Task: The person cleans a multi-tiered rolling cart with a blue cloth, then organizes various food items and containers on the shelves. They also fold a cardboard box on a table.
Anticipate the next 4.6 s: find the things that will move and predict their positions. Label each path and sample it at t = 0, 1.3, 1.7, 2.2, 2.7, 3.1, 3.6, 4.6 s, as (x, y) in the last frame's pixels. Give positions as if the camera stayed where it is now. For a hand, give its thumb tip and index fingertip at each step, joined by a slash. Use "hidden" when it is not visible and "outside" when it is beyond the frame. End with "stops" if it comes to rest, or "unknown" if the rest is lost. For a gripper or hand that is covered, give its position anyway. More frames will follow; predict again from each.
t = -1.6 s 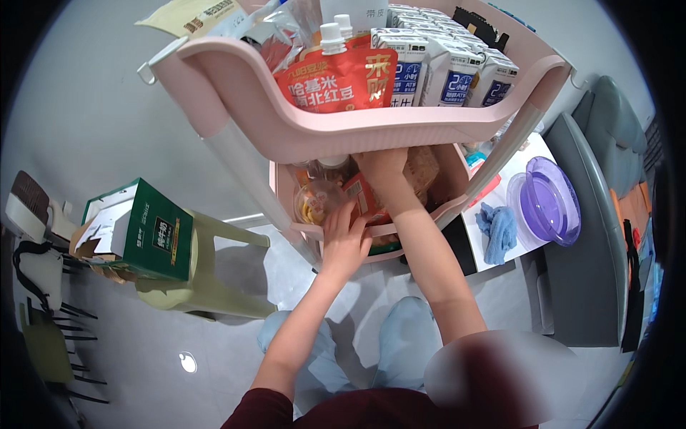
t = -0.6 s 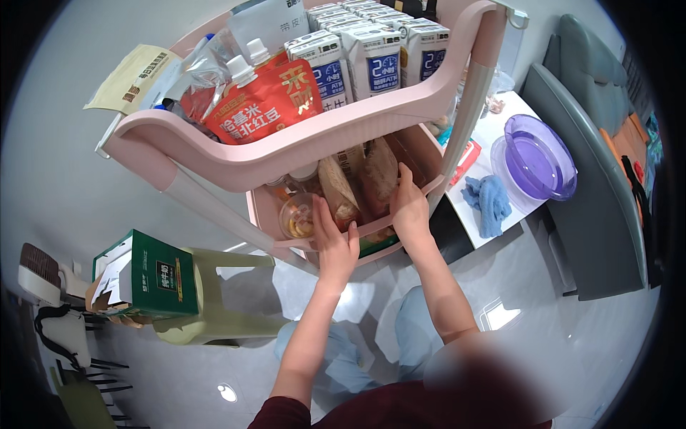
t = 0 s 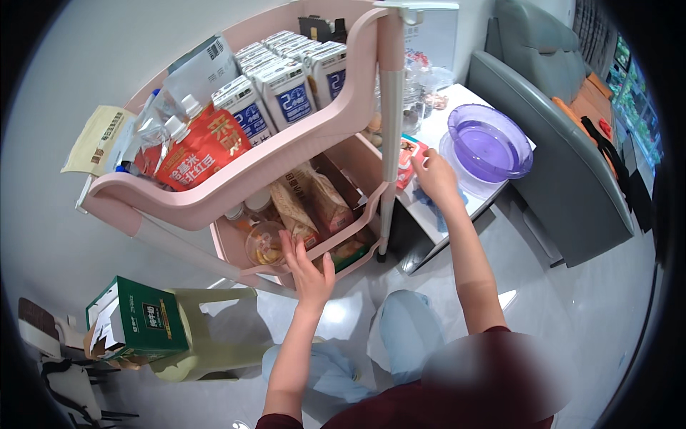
clear plastic snack bag: (413, 90) (408, 73) (410, 73) (434, 208) (391, 260) (373, 266) (367, 268) (378, 268)
left hand: (326, 255)/(298, 235) (343, 268)/(325, 246) (351, 269)/(337, 247) (394, 288)/(370, 243) (387, 274)/(365, 245) (369, 275)/(364, 262) (361, 275)/(363, 267) (370, 284)/(342, 246)
right hand: (411, 161)/(426, 156) (420, 76)/(435, 80) (430, 67)/(428, 64) (466, 187)/(440, 179) (432, 269)/(424, 235) (369, 282)/(390, 254) (365, 282)/(383, 262) (416, 251)/(400, 254)

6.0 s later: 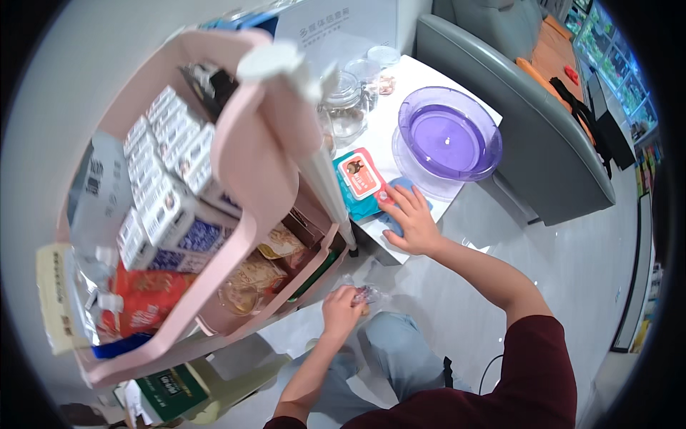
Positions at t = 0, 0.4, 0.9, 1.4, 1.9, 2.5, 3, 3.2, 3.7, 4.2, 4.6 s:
clear plastic snack bag: (364, 294) (358, 318) (307, 404) outside (77, 131) (92, 175) (109, 172) (116, 164) (95, 171) (89, 186) (103, 166)
left hand: (363, 300)/(356, 295) (356, 318)/(345, 318) (275, 386)/(276, 393) (53, 312)/(106, 378) (66, 122)/(81, 139) (84, 206)/(81, 199) (123, 207)/(127, 202) (137, 200)/(140, 199) (89, 216)/(78, 157) (94, 232)/(93, 201) (85, 213)/(85, 172)
right hand: (389, 232)/(384, 204) (386, 234)/(383, 203) (398, 284)/(389, 252) unknown

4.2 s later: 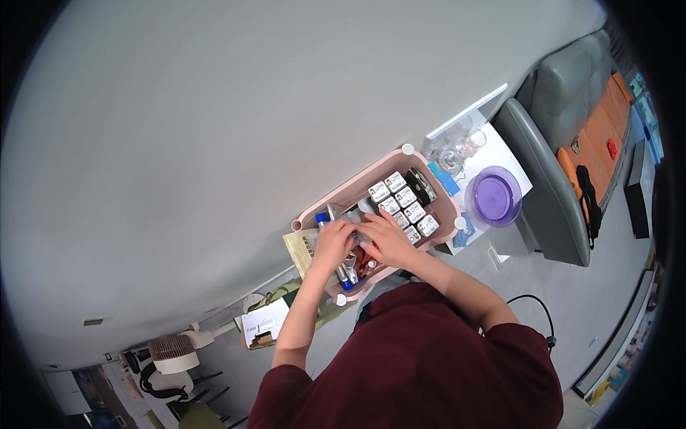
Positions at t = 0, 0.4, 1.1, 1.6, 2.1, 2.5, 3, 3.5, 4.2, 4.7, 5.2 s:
green paper gift bag: (287, 302) (287, 302) (287, 302) (287, 302) (287, 302) (287, 302) (287, 302) (287, 302) (299, 326) (310, 379) outside
white cardboard milk box: (266, 322) (266, 322) (266, 322) (266, 322) (266, 322) (266, 322) (266, 322) (266, 322) (269, 327) (258, 388) outside
left hand: (352, 239)/(356, 226) (359, 234)/(359, 216) (362, 227)/(361, 211) (368, 236)/(358, 215) (365, 240)/(358, 227) (386, 305)/(373, 299) (360, 381)/(347, 380) (320, 396)/(310, 395) (303, 389)/(296, 388) (294, 410)/(280, 415) outside
right hand: (366, 241)/(364, 227) (371, 221)/(374, 208) (376, 235)/(370, 213) (379, 238)/(371, 217) (430, 264)/(425, 245) (447, 278)/(442, 260) (383, 359)/(367, 351) (310, 348)/(294, 334) (290, 311)/(284, 305) (259, 363)/(267, 358) outside

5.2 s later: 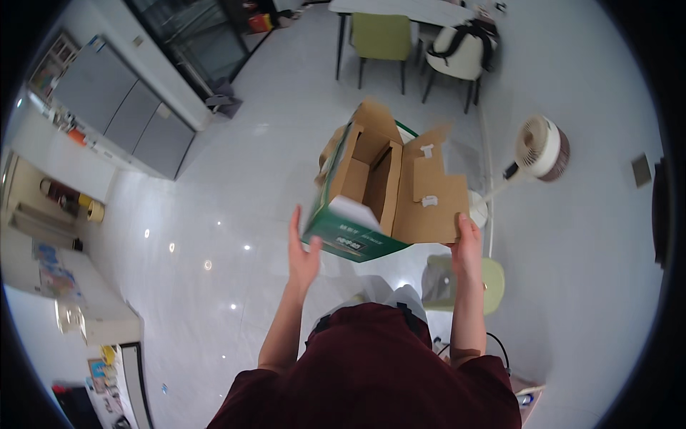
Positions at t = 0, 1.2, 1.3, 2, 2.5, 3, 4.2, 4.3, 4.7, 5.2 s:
green paper gift bag: (348, 231) (261, 101) (260, 90) (305, 35) (319, 24) (345, 34) (345, 20) (350, 13) outside outside
white cardboard milk box: (386, 182) (296, 59) (294, 51) (328, 8) outside (343, 14) hidden hidden hidden hidden
left hand: (318, 232)/(302, 205) (247, 115)/(258, 115) (244, 102)/(255, 101) (275, 29)/(284, 38) (293, 16)/(299, 22) (306, 24)/(314, 27) outside outside outside outside
right hand: (462, 210)/(447, 210) (353, 57)/(346, 61) (348, 52)/(342, 55) (337, 19)/(336, 23) (342, 7)/(341, 10) (351, 23)/(349, 29) (321, 10)/(328, 11) (326, 3)/(333, 4) outside outside

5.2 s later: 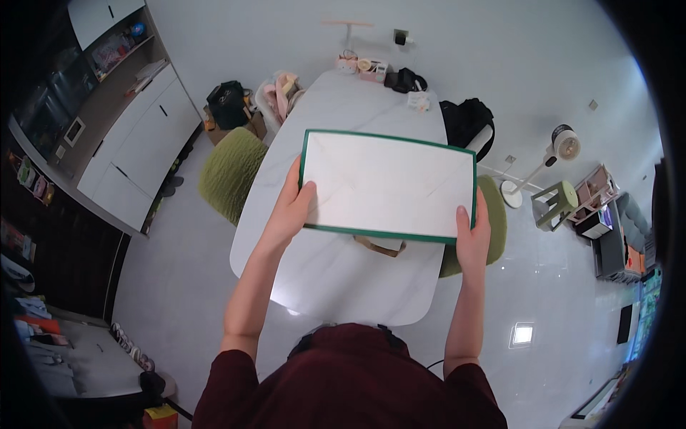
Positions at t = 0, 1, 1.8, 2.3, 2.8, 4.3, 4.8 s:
green paper gift bag: (387, 188) (342, 253) (335, 261) (328, 268) (331, 274) (270, 248) (286, 215)
white cardboard milk box: hidden (373, 215) (365, 224) (373, 240) (377, 253) (404, 232) (393, 240)
left hand: (312, 185)/(308, 155) (277, 254)/(274, 252) (277, 230)/(277, 232) (288, 219)/(289, 223) (317, 211)/(309, 222) (215, 242)/(220, 244) (264, 262)/(264, 258)
right hand: (462, 205)/(471, 184) (378, 316)/(380, 310) (379, 226)/(379, 226) (366, 273)/(362, 263) (365, 246)/(360, 254) (430, 215)/(427, 218) (408, 221)/(409, 223)

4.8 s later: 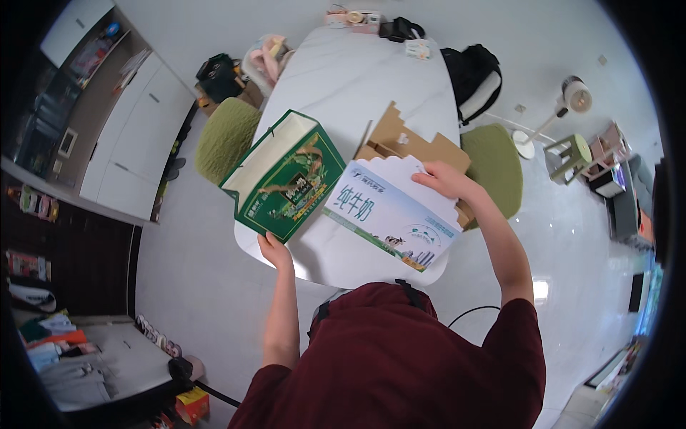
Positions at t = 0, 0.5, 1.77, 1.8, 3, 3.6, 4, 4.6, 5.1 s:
green paper gift bag: (285, 180) (295, 179) (302, 174) stops
white cardboard milk box: (399, 198) (397, 200) (398, 207) (397, 208) (399, 239) (400, 243) stops
left hand: (266, 233)/(266, 228) (292, 245)/(279, 234) (331, 241)/(319, 221) (333, 236)/(319, 215) (327, 251)/(328, 245) (332, 256)/(334, 250) (338, 262)/(337, 252) (339, 265)/(338, 259) (339, 266)/(338, 260)
right hand: (414, 177)/(415, 178) (400, 180)/(404, 181) (395, 198)/(409, 196) (394, 199)/(408, 197) (434, 271)/(442, 253) (435, 283)/(441, 266) (420, 286)/(425, 264) (403, 303)/(418, 265) (403, 296)/(418, 264)

